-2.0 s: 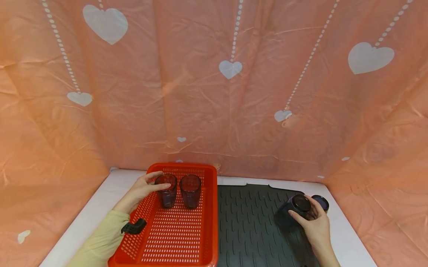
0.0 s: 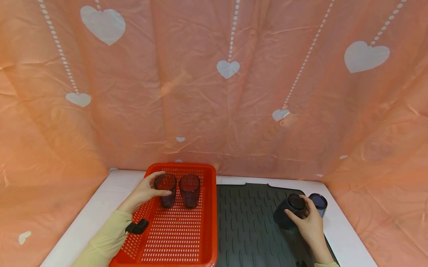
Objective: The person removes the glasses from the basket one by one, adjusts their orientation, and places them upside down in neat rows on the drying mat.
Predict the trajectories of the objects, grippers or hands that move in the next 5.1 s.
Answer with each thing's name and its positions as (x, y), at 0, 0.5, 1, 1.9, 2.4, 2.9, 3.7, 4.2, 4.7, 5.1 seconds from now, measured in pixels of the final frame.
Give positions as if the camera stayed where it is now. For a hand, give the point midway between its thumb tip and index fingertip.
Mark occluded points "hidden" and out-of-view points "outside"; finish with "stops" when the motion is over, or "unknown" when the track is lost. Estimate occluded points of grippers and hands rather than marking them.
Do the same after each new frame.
dark tinted drinking glass: hidden (167, 190) (167, 191) (165, 193) (162, 191) (163, 192) (161, 192) (165, 193) (176, 193) (188, 194)

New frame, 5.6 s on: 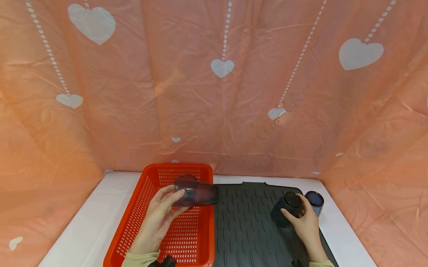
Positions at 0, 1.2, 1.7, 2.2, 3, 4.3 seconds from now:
dark tinted drinking glass: (197, 193) (208, 179) (209, 179) (211, 181) (215, 182) (220, 184)
left hand: (177, 189) (190, 174) (192, 174) (194, 175) (197, 176) (201, 178)
right hand: (288, 201) (288, 203) (289, 202) (288, 199) (281, 180) (249, 177)

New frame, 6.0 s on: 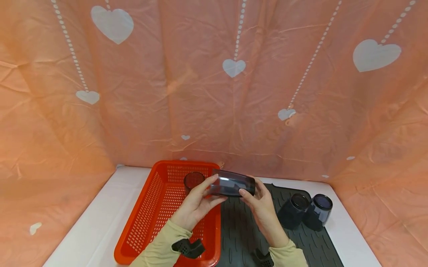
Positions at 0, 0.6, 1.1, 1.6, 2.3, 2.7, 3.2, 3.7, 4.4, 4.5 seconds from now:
dark tinted drinking glass: (233, 185) (244, 182) (257, 185) (268, 188) (275, 192) (276, 195) (275, 199) (272, 203) (268, 207) (268, 207)
left hand: (213, 177) (211, 178) (195, 174) (184, 173) (179, 170) (179, 170) (179, 167) (183, 169) (187, 171) (187, 172)
right hand: (241, 183) (255, 179) (270, 179) (279, 180) (283, 183) (281, 186) (277, 190) (272, 195) (267, 198) (267, 199)

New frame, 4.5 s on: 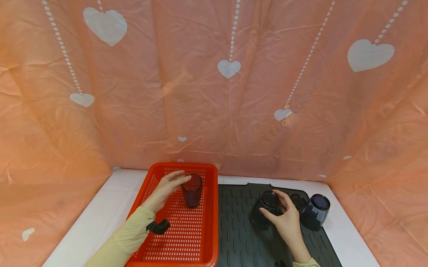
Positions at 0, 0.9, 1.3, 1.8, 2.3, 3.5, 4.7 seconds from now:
dark tinted drinking glass: (192, 191) (192, 191) (192, 191) (191, 191) (192, 191) (189, 193) (183, 194)
left hand: (184, 174) (192, 179) (192, 180) (192, 181) (192, 182) (189, 185) (179, 183)

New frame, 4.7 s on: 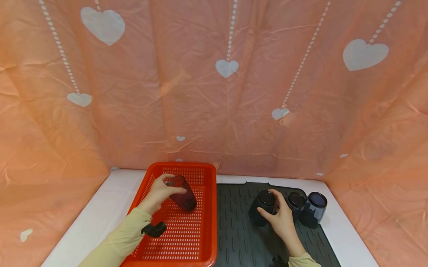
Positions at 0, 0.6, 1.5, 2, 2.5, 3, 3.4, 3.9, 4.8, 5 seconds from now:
dark tinted drinking glass: (182, 194) (179, 190) (180, 185) (187, 183) (194, 183) (202, 186) (209, 189) (217, 193) (222, 193) (223, 192)
left hand: (178, 182) (174, 179) (168, 173) (172, 174) (176, 176) (184, 180) (191, 182) (199, 185) (206, 185) (206, 186)

